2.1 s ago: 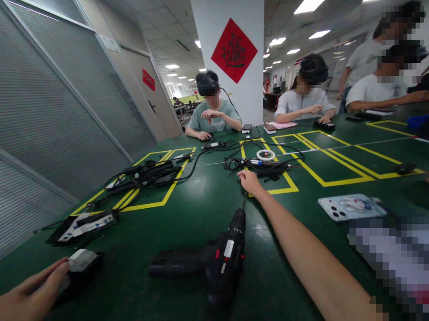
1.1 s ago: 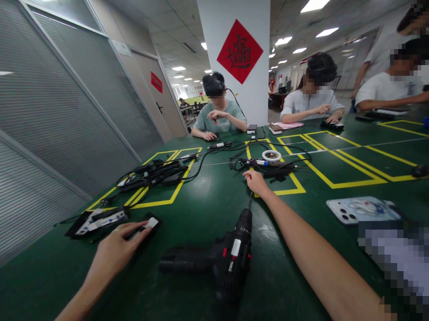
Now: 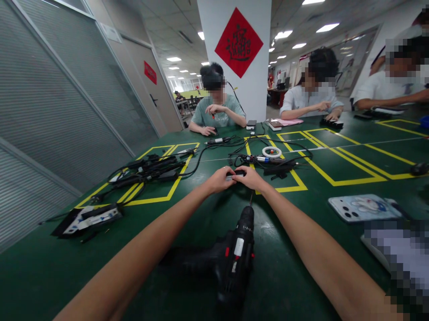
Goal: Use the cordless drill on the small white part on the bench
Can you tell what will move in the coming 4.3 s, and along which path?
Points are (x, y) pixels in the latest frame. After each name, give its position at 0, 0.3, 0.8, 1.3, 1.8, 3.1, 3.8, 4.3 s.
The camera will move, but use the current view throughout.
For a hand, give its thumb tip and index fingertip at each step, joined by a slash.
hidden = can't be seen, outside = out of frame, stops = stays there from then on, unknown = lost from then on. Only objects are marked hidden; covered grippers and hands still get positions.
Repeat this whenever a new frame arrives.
black and red cordless drill: (229, 255) (229, 255) (230, 257) (189, 211) (180, 210) (191, 206) (194, 205) (195, 205)
left hand: (236, 182)/(236, 175) (228, 191)/(229, 179) (214, 272)/(228, 241) (194, 232)/(195, 213) (188, 229)/(197, 213) (201, 223)/(203, 226) (203, 223)/(210, 214) (205, 219)/(210, 214)

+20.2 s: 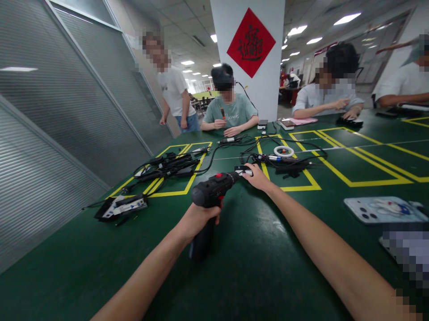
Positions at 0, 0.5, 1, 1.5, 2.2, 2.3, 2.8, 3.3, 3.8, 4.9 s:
left hand: (221, 211)/(225, 204) (220, 212)/(225, 206) (221, 212)/(226, 204) (224, 212)/(227, 206) (223, 209)/(228, 200) (224, 209)/(228, 198) (222, 212)/(225, 214) (223, 211)/(226, 209) (221, 212)/(225, 216) (222, 213)/(225, 215)

